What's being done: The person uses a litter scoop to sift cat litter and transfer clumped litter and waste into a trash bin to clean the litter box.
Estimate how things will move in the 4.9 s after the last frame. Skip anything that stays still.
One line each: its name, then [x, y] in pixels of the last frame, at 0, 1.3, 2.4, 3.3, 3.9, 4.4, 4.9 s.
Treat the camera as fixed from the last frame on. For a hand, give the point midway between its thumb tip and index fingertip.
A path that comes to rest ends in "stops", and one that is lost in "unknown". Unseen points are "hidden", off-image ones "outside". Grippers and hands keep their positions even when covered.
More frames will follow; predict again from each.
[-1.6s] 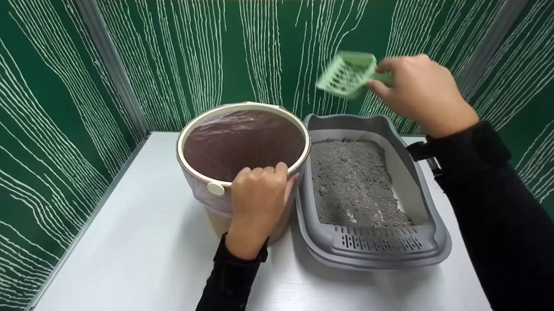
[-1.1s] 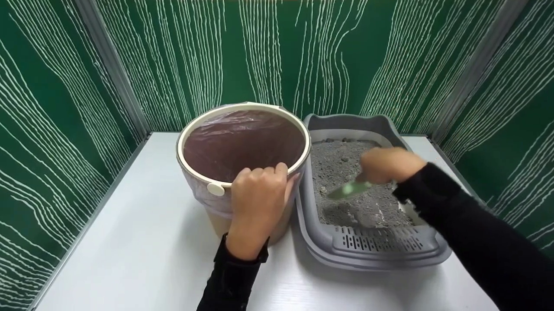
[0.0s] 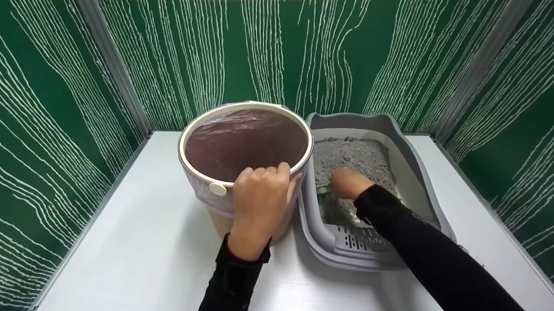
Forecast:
green slotted litter scoop: [325, 190] [323, 173] [340, 140] stops
right hand: [350, 190] [340, 173] [359, 152] stops

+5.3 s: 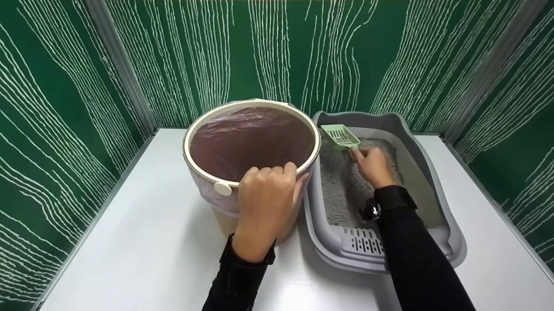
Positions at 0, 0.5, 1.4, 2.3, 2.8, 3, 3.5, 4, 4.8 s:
green slotted litter scoop: [344, 137] [343, 138] [362, 123] [290, 113] [279, 129] [278, 121] [377, 96] [368, 167] [357, 157]
right hand: [363, 149] [364, 149] [386, 130] [324, 114] [315, 128] [316, 121] [414, 103] [384, 163] [385, 152]

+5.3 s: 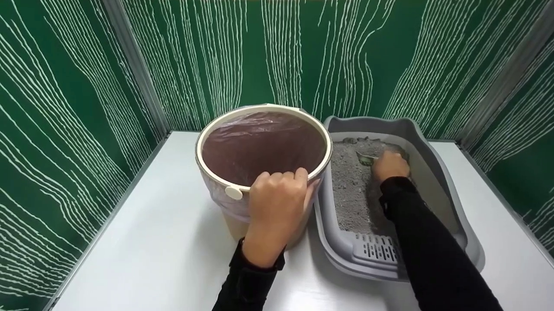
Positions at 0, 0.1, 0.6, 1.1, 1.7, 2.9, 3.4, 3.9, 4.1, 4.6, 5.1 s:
green slotted litter scoop: [368, 159] [367, 158] [369, 158] [383, 144] [380, 145] [374, 94] [305, 108] [293, 140] [291, 134] [365, 76] [410, 134]
beige trash bin with plastic liner: [263, 172] [263, 172] [264, 170] [263, 173] [265, 173] [264, 174] [265, 175] [264, 174] [264, 175] [260, 178] [247, 174]
left hand: [318, 182] [319, 182] [318, 182] [318, 183] [318, 183] [318, 182] [317, 183] [312, 182] [314, 182] [306, 180] [314, 177]
right hand: [392, 162] [391, 162] [391, 162] [403, 155] [403, 155] [404, 103] [344, 115] [341, 129] [336, 130] [416, 96] [447, 146]

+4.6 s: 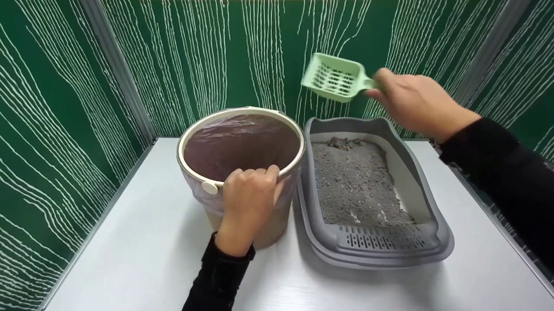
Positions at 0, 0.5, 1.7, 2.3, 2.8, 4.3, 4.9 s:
green slotted litter scoop: [339, 79] [385, 132] [389, 153] [394, 162] [398, 161] [404, 183] [380, 191]
beige trash bin with plastic liner: [242, 173] [231, 169] [212, 167] stops
gray plastic litter box: [369, 192] [369, 192] [354, 192] [352, 195] [354, 196] [356, 188] [352, 183]
left hand: [288, 177] [296, 173] [314, 210] [292, 193] unknown
right hand: [385, 96] [419, 142] [429, 171] [428, 189] [433, 180] [427, 191] [400, 200]

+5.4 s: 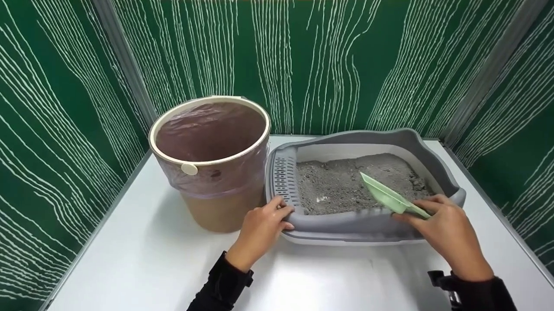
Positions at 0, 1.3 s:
green slotted litter scoop: [390, 197] [414, 174]
left hand: [306, 216] [254, 183]
right hand: [412, 209] [444, 188]

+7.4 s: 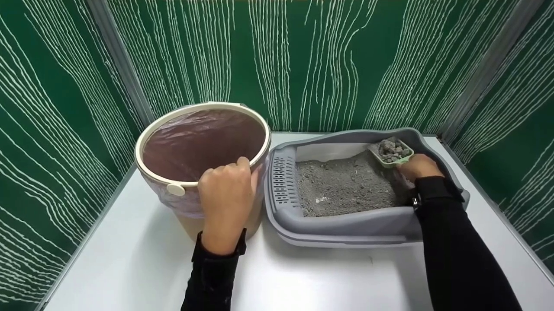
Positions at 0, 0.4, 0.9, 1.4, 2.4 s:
green slotted litter scoop: [393, 154] [381, 156] [374, 153] [373, 153] [370, 155]
right hand: [416, 165] [401, 169] [395, 163] [400, 163] [391, 166]

